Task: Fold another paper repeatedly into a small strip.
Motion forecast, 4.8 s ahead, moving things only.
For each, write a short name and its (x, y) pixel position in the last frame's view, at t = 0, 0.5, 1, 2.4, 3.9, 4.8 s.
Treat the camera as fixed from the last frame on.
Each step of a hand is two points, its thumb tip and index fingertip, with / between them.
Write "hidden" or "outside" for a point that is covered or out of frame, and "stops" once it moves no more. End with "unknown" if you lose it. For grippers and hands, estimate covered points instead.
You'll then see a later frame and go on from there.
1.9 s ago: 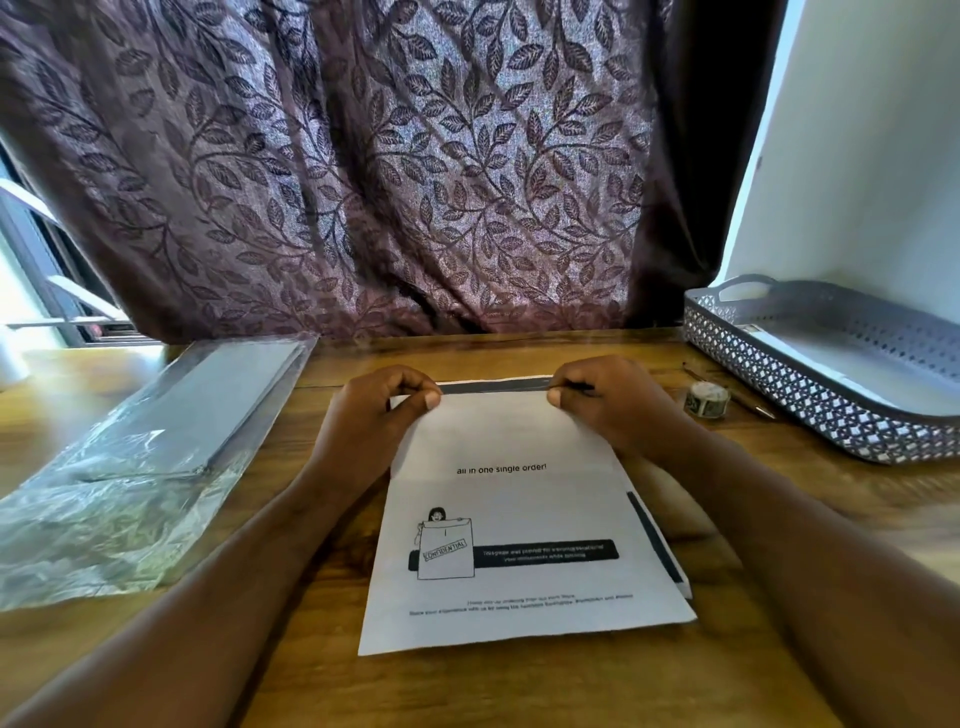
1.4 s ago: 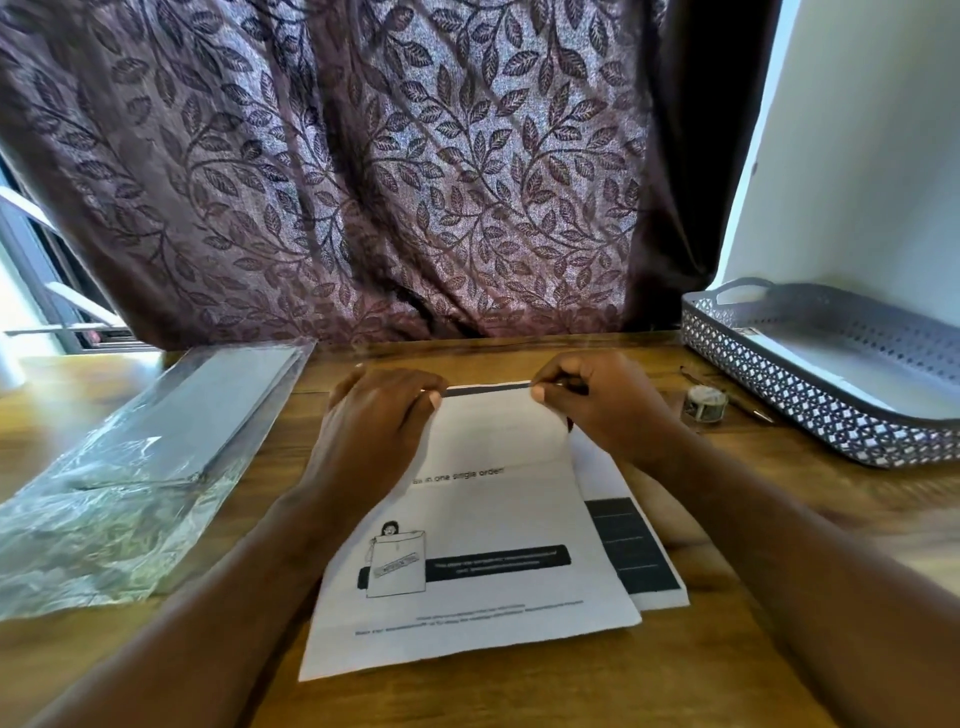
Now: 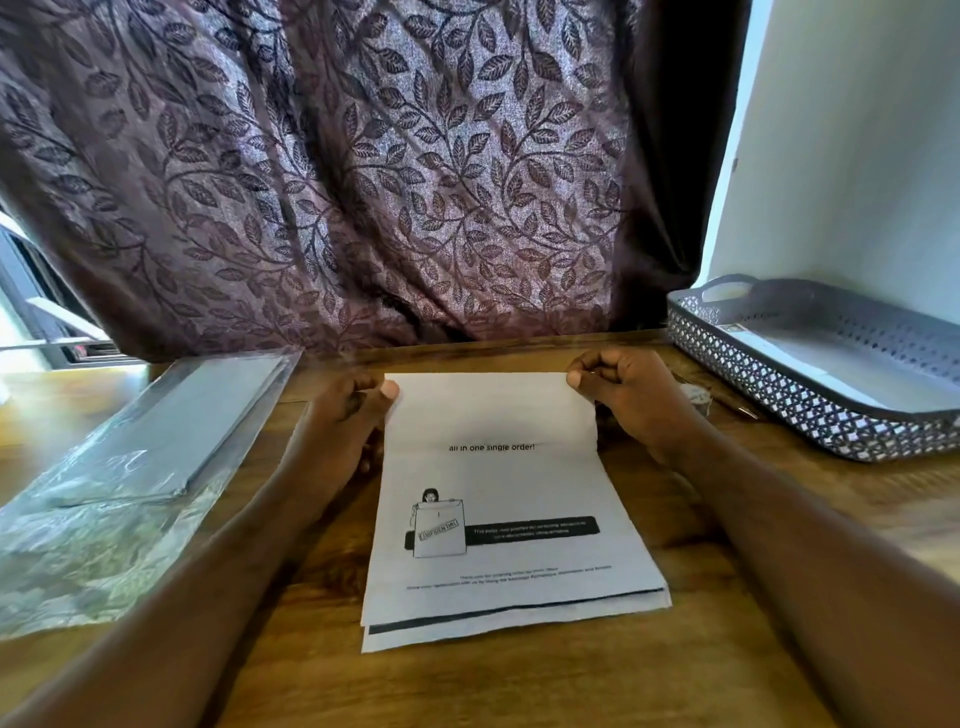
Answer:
white printed paper sheet: (502, 495) (503, 487) (482, 454) (492, 493) (450, 488) (467, 437)
left hand: (392, 379)/(395, 397) (419, 423)/(425, 407) (398, 413)/(404, 394) (435, 421)/(438, 414) (458, 402)/(461, 400) (374, 382)/(366, 388)
right hand: (570, 375)/(570, 382) (567, 357)/(565, 358) (556, 392)/(543, 372) (490, 394)/(479, 398) (478, 403)/(478, 404) (562, 372)/(556, 373)

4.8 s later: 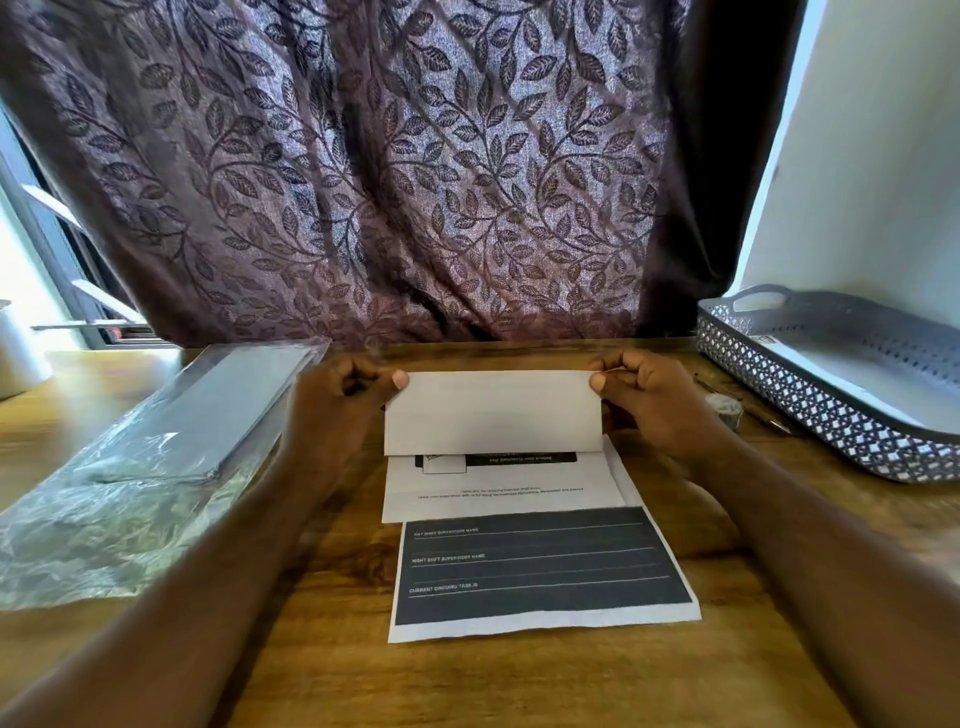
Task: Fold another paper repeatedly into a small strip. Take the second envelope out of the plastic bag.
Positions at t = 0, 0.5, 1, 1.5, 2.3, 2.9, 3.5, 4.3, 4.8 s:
white printed paper sheet: (495, 435) (487, 407) (493, 372) (505, 365) (538, 365) (472, 361) (468, 362) (513, 407) (517, 445)
left hand: (406, 376)/(398, 382) (419, 393)/(430, 377) (387, 358)/(434, 363) (442, 393)/(445, 375) (477, 400)/(482, 379) (402, 356)/(416, 353) (406, 352)/(426, 350) (421, 396)/(425, 416) (430, 416)/(404, 432)
right hand: (592, 375)/(587, 376) (612, 357)/(583, 354) (571, 377)/(557, 361) (578, 358)/(565, 348) (571, 348)/(571, 327) (550, 375)/(530, 386) (537, 386)/(520, 392) (584, 393)/(598, 405) (595, 411)/(608, 410)

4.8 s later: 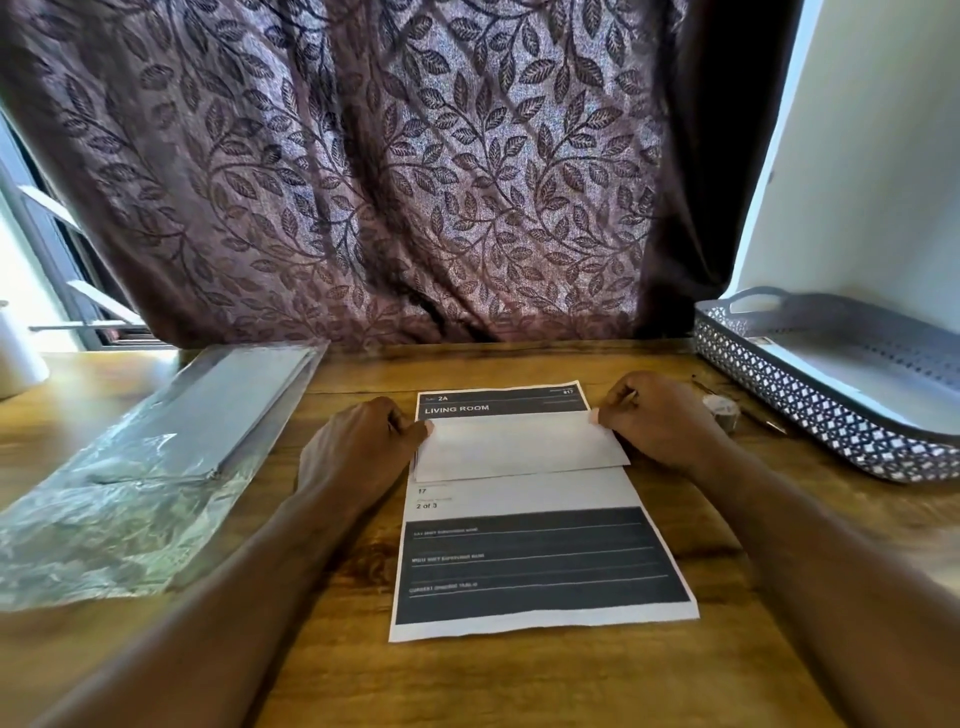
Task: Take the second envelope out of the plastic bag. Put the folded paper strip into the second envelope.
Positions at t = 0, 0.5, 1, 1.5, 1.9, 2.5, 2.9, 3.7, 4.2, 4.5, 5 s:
white printed paper sheet: (516, 446) (544, 442) stops
long white envelope: (213, 410) (213, 410) (213, 410) (213, 410) (202, 410) (162, 426) (11, 458) (405, 333) (433, 503) (410, 534) (435, 484)
clear plastic bag: (165, 473) (165, 473) (171, 459) (193, 441) (171, 442) (176, 439) (165, 506) (156, 465) stops
left hand: (430, 417)/(404, 433) (335, 420)/(346, 418) (45, 560)/outside (43, 550)/outside (37, 548)/outside (7, 544)/outside (47, 549)/outside (241, 325)/(349, 375) (440, 416)/(447, 385) (457, 458)/(468, 427) (427, 398)/(397, 432)
right hand: (593, 411)/(607, 411) (389, 465)/(390, 448) (87, 609)/(41, 577) (113, 542)/(125, 481) (72, 499)/(117, 468) (10, 531)/(29, 510) outside (464, 267)/(441, 242) (523, 347)/(540, 305) (528, 406)/(526, 377) (554, 393)/(542, 398)

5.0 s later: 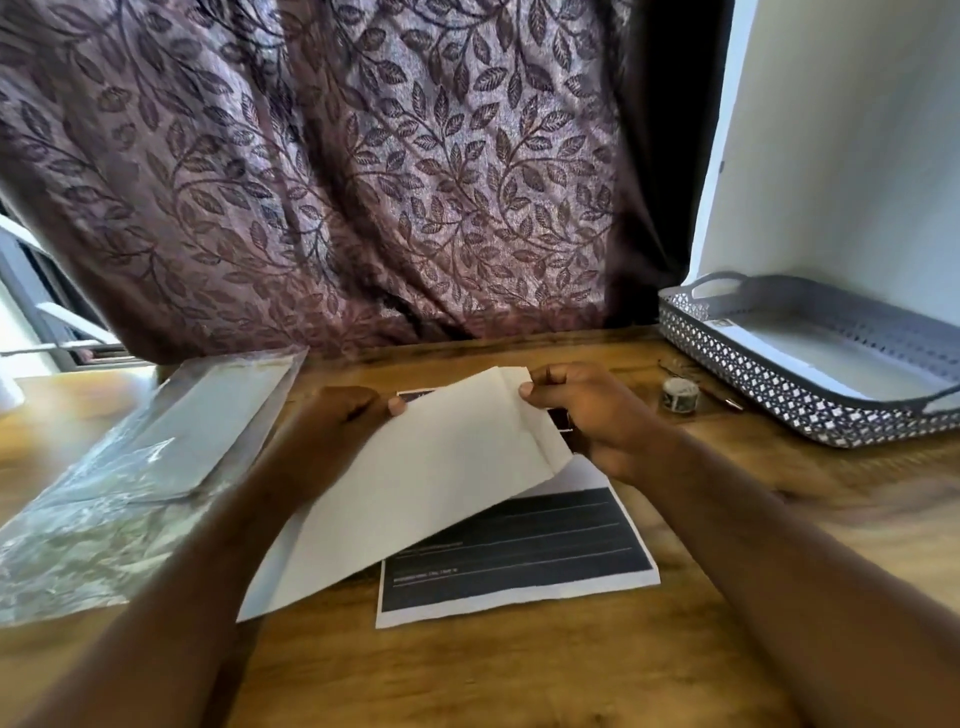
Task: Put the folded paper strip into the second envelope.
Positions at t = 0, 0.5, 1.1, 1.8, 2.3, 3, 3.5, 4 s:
white printed paper sheet: (516, 434) (516, 434) (516, 434) (516, 434) (516, 434) (516, 434) (507, 433) (517, 408)
long white envelope: (417, 480) (425, 480) (416, 511) (403, 511) (435, 429) (408, 407) (393, 412) (381, 400)
left hand: (401, 399)/(375, 433) (413, 403)/(389, 439) (447, 411)/(452, 408) (437, 406)/(451, 409) (484, 479)/(463, 361) (415, 458)/(409, 323) (410, 470)/(394, 330) (406, 458)/(371, 324)
right hand: (522, 386)/(511, 392) (527, 369)/(520, 367) (514, 395)/(518, 396) (487, 408)/(465, 431) (512, 374)/(479, 396) (585, 315)/(547, 349) (533, 448)/(547, 398) (561, 402)/(566, 378)

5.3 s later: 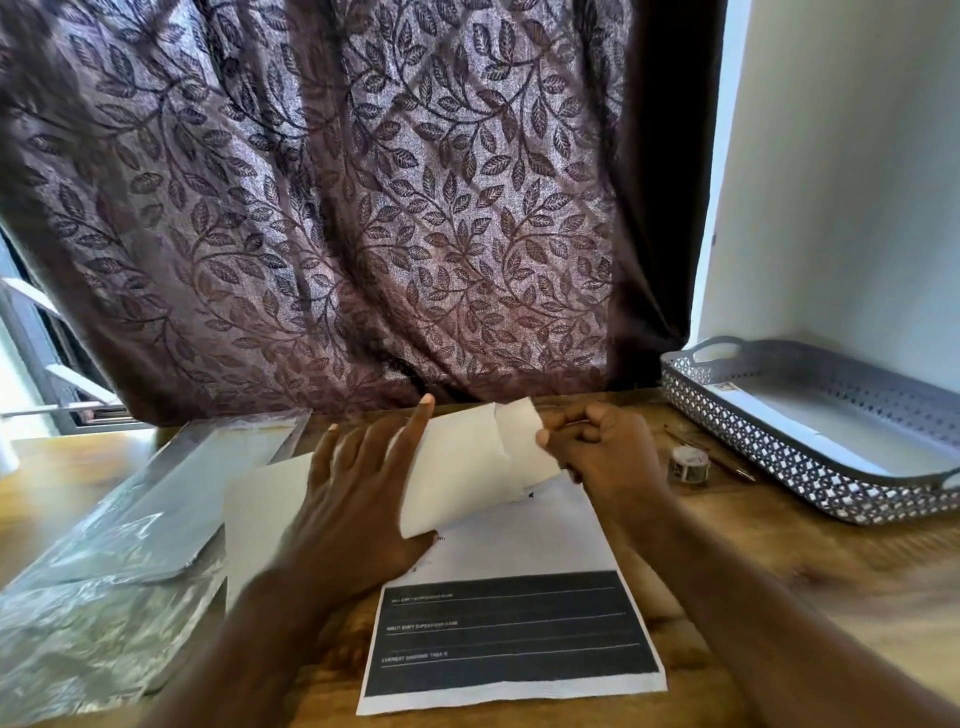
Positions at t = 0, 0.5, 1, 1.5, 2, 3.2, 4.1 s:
long white envelope: (420, 480) (421, 478) (427, 490) (425, 489) (415, 489) (486, 633) (489, 642)
left hand: (441, 546)/(419, 405) (441, 543)/(417, 406) (447, 551)/(432, 415) (466, 574)/(430, 418) (437, 480)/(392, 391) (442, 489)/(450, 477) (460, 489)/(456, 492)
right hand: (541, 435)/(549, 432) (522, 463)/(489, 465) (481, 497)/(472, 475) (504, 457)/(528, 417) (501, 470)/(514, 430) (504, 480)/(486, 472) (485, 493)/(485, 492)

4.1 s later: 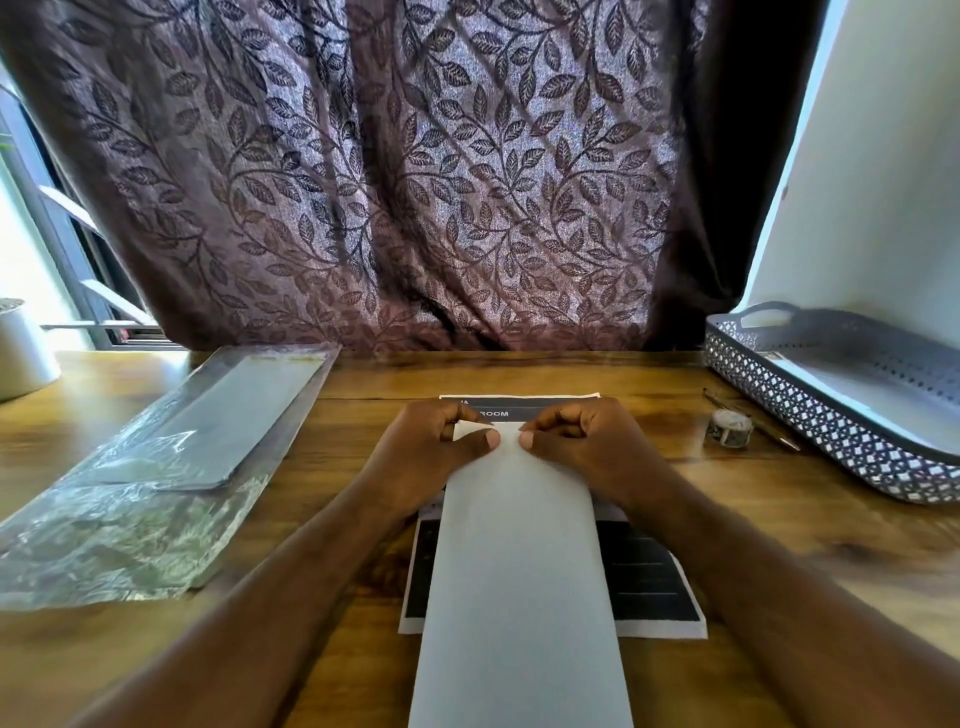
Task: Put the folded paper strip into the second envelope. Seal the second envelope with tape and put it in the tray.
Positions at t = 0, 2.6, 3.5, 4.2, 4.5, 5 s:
long white envelope: (516, 578) (546, 436) (560, 527) (566, 540) stops
small tape roll: (729, 429) (729, 429) (729, 429) (721, 417) (606, 404) (571, 421)
left hand: (495, 431)/(491, 433) (476, 447)/(485, 426) (506, 458)/(512, 417) (579, 470)/(589, 439) (551, 426)/(548, 397) (567, 429)/(559, 403)
right hand: (521, 436)/(520, 436) (585, 381)/(571, 379) (579, 432)/(598, 442) (707, 424)/(725, 423) (618, 429)/(617, 412) (574, 445)/(580, 431)

